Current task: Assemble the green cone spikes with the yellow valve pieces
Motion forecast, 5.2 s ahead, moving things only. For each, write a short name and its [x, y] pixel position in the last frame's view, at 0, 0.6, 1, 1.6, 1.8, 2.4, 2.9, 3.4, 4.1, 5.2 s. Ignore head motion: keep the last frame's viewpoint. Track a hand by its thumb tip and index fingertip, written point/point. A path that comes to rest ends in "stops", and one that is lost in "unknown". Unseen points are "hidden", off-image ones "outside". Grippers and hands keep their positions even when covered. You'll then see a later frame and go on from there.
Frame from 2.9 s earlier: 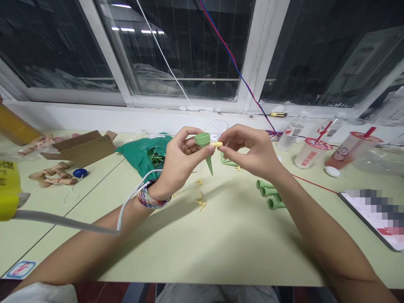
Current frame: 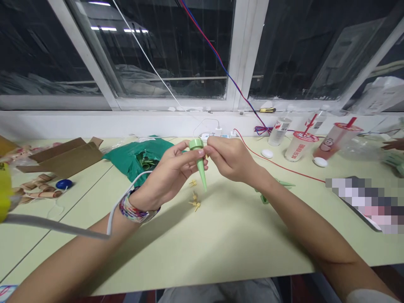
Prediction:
green cone spike: [199, 158] [201, 156] [201, 151] [199, 149] [199, 151] [202, 144] [199, 142] [218, 158] [229, 167] [229, 168]
yellow valve piece: hidden hidden hidden [207, 147] [207, 146] [206, 141] [205, 142] [218, 165] [227, 173] [227, 172]
left hand: [209, 151]/[201, 152] [211, 154]/[202, 156] [203, 156]/[193, 148] [202, 157]/[194, 150] [199, 159]/[196, 152] [204, 151]/[199, 152] [198, 148]/[193, 148] [212, 159]/[213, 150] [190, 175]/[193, 171] [192, 187]/[195, 163]
right hand: [204, 148]/[213, 159] [203, 151]/[214, 159] [203, 140]/[214, 158] [203, 145]/[217, 157] [203, 141]/[216, 156] [207, 145]/[214, 157] [205, 143]/[211, 156] [221, 167]/[219, 159] [233, 173]/[235, 171] [280, 176]/[269, 169]

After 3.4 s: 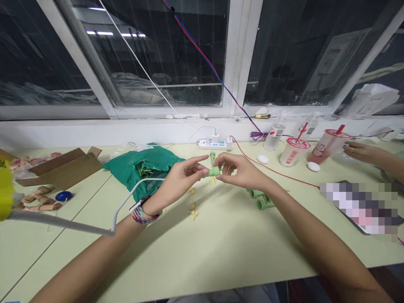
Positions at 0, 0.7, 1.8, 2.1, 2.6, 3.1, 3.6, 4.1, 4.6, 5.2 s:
green cone spike: [215, 172] [226, 175] stops
yellow valve piece: [214, 178] [224, 180] stops
green cone spike: [274, 189] [274, 189] [274, 189] [271, 186] [210, 209] [188, 195] [188, 195] [195, 199] [195, 197] [199, 196]
left hand: [209, 170]/[211, 159] [188, 184]/[191, 179] [191, 196]/[193, 172] [195, 198]/[191, 169] [206, 209]/[206, 184] [191, 188]/[190, 183] [191, 188]/[192, 180] [197, 192]/[198, 176] [195, 190]/[199, 180] [198, 192]/[200, 179]
right hand: [218, 177]/[216, 169] [231, 179]/[233, 177] [276, 181]/[265, 174] [273, 187]/[267, 182] [208, 197]/[215, 191] [205, 211]/[201, 208] [203, 215]/[200, 218] [208, 207]/[203, 209] [215, 204]/[214, 203] [206, 196]/[209, 195]

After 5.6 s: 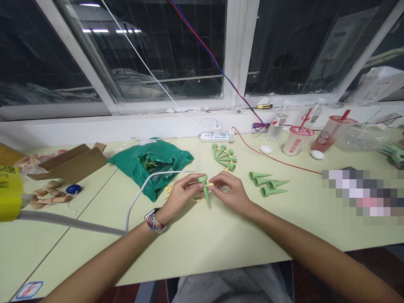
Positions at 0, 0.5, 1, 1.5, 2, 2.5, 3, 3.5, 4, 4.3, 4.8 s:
green cone spike: [205, 188] [186, 173] [175, 167] [178, 168] [182, 170] [198, 183] [200, 183] [199, 184] [200, 185] stops
yellow valve piece: [210, 184] [210, 194] stops
yellow valve piece: hidden hidden hidden hidden [192, 202] [203, 178] [204, 179] [205, 179] [206, 180] stops
left hand: [205, 185]/[206, 176] [185, 169]/[182, 153] [172, 164]/[168, 146] [176, 165]/[173, 148] [181, 166]/[181, 152] [198, 181]/[199, 170] [200, 182]/[198, 173] [199, 181]/[197, 174] [200, 182]/[199, 174] [202, 185]/[199, 173] [202, 185]/[200, 176]
right hand: [211, 187]/[210, 185] [211, 195]/[209, 193] [173, 212]/[171, 205] [179, 203]/[178, 205] [193, 203]/[188, 205] [208, 178]/[203, 178] [209, 179]/[204, 174] [206, 180]/[204, 177] [206, 182]/[204, 180] [204, 183]/[204, 184] [205, 183]/[203, 184]

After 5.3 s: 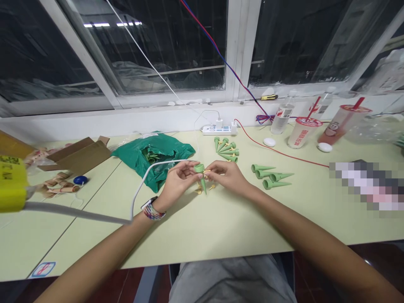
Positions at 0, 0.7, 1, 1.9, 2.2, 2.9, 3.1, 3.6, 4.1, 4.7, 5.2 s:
green cone spike: [201, 175] [196, 176] [197, 177] [197, 178] [198, 179] [197, 177] [198, 177] [197, 177] [198, 179] [199, 183] [196, 182]
yellow valve piece: [206, 174] [202, 176] [206, 177] [206, 179] [206, 180] [205, 178] [205, 178] [205, 178] [206, 180] [206, 181] [204, 182]
left hand: [203, 176]/[200, 165] [203, 177]/[195, 168] [203, 178]/[196, 168] [204, 181]/[197, 169] [206, 182]/[198, 171] [205, 181]/[198, 170] [206, 181]/[198, 170] [205, 180]/[197, 169] [206, 182]/[199, 170] [206, 183]/[200, 174] [205, 187]/[197, 174]
right hand: [206, 174]/[206, 175] [214, 176]/[214, 175] [212, 179]/[211, 180] [208, 181]/[206, 182] [207, 181]/[205, 182] [207, 183]/[210, 179] [213, 170]/[212, 184] [211, 178]/[210, 176] [211, 185]/[211, 181] [210, 186]/[213, 188] [210, 187]/[212, 189]

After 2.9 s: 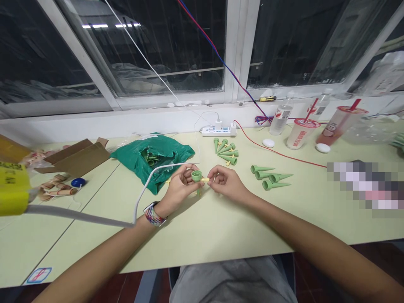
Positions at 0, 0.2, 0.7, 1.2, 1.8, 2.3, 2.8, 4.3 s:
green cone spike: [197, 178] [197, 178] [197, 178] [197, 180] [199, 183] [196, 183] [199, 189] [199, 182]
left hand: [205, 182]/[197, 171] [206, 182]/[197, 171] [204, 181]/[197, 170] [206, 183]/[198, 171] [206, 184]/[200, 175] [205, 188]/[197, 175] [204, 192]/[200, 182] [209, 186]/[198, 177]
right hand: [207, 184]/[210, 180] [213, 171]/[212, 185] [211, 178]/[210, 177] [210, 185]/[211, 182] [209, 187]/[213, 189] [210, 187]/[212, 190] [207, 184]/[217, 189] [208, 177]/[214, 191]

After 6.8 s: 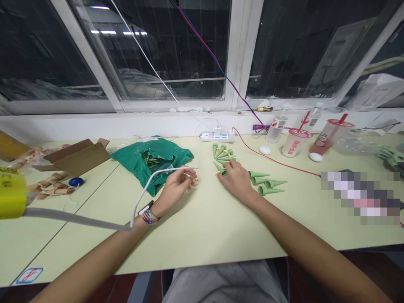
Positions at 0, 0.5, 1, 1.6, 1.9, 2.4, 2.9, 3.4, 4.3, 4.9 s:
green cone spike: [273, 183] [273, 183] [273, 183] [273, 183] [273, 183] [273, 183] [272, 183] [268, 167] [172, 169] [168, 175]
left hand: [194, 177]/[196, 174] [196, 177]/[196, 176] [195, 179]/[197, 178] [196, 180]/[197, 178] [195, 179]/[197, 178] [199, 182]/[200, 181] [197, 182]/[199, 180] [199, 182]/[202, 180] [176, 159]/[178, 159] [171, 158]/[174, 159]
right hand: [220, 173]/[224, 169] [225, 174]/[222, 171] [226, 171]/[223, 169] [225, 170]/[223, 169] [228, 173]/[223, 165] [278, 182]/[269, 179] [281, 184]/[273, 182] [274, 171]/[270, 170] [199, 186]/[191, 182] [181, 200]/[172, 197]

